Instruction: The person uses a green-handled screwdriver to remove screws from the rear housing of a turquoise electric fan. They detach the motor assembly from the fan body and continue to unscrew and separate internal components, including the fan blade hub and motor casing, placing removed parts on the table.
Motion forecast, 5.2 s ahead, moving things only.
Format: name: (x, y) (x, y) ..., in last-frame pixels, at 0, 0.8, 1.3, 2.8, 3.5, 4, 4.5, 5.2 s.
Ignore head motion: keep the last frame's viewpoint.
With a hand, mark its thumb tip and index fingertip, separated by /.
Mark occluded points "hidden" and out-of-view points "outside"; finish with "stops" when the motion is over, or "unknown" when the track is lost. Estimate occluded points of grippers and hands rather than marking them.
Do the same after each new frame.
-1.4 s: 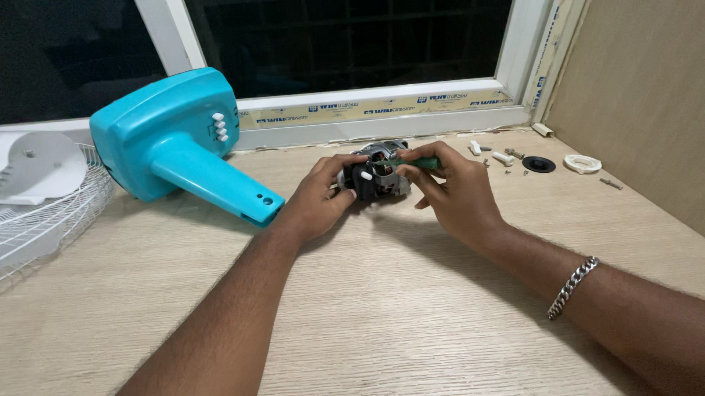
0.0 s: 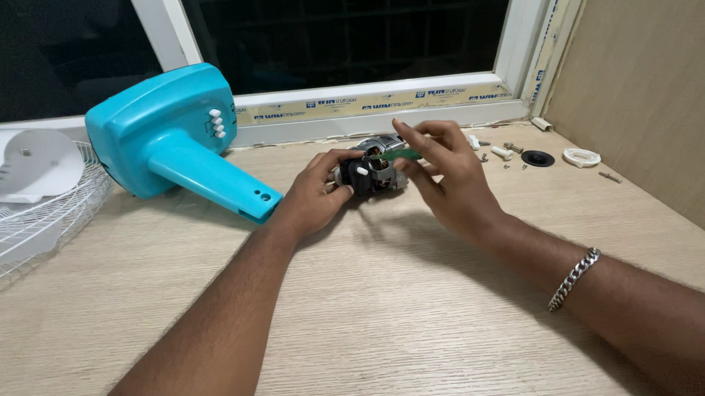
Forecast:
green-handled screwdriver: (399, 155) (395, 154) (398, 150) (399, 152) (405, 153) stops
left hand: (349, 192)/(362, 155) (348, 193)/(360, 155) (347, 191)/(359, 155) (348, 182)/(358, 158) stops
right hand: (403, 165)/(393, 125) (404, 163)/(392, 124) (409, 158)/(399, 118) (410, 159)/(400, 123) (406, 159)/(411, 133) (407, 156)/(415, 151) (405, 159)/(415, 156) (402, 165)/(405, 153)

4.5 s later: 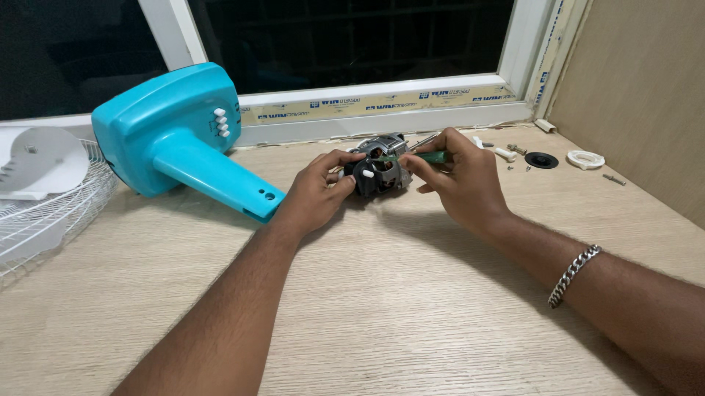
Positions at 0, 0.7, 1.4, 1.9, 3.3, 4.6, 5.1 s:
green-handled screwdriver: (418, 157) (414, 158) (415, 155) (413, 153) (406, 160) (436, 148) (404, 165)
left hand: (353, 179)/(363, 157) (354, 178)/(363, 156) (357, 174)/(366, 159) (362, 177)/(365, 159) (352, 180)/(357, 162) (367, 183)/(365, 158) (372, 181)/(370, 156)
right hand: (409, 160)/(419, 157) (406, 167)/(409, 154) (410, 161)/(408, 143) (417, 159)/(408, 125) (413, 168)/(404, 132) (418, 152)/(411, 157) (392, 174)/(381, 157)

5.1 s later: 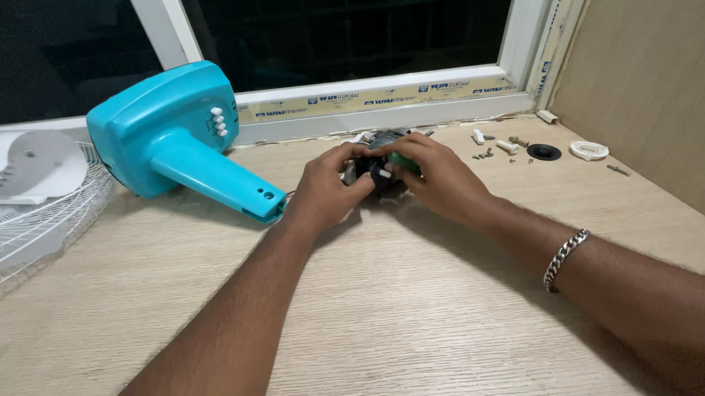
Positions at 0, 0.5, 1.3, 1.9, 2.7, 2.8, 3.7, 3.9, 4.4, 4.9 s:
green-handled screwdriver: (402, 162) (405, 164) (391, 155) (430, 136) (428, 156) (421, 163) (410, 168) (406, 173) (402, 165) (408, 156)
left hand: (370, 178)/(368, 153) (370, 179)/(371, 155) (372, 184)/(372, 159) (366, 165)/(367, 153) (357, 172)/(360, 157) stops
right hand: (391, 171)/(379, 154) (394, 179)/(389, 157) (390, 181)/(385, 156) (421, 117)/(404, 133) (408, 155)/(422, 150) (403, 163)/(417, 157) (394, 170)/(408, 163) (389, 178)/(404, 168) (393, 174)/(389, 156) (399, 165)/(398, 151)

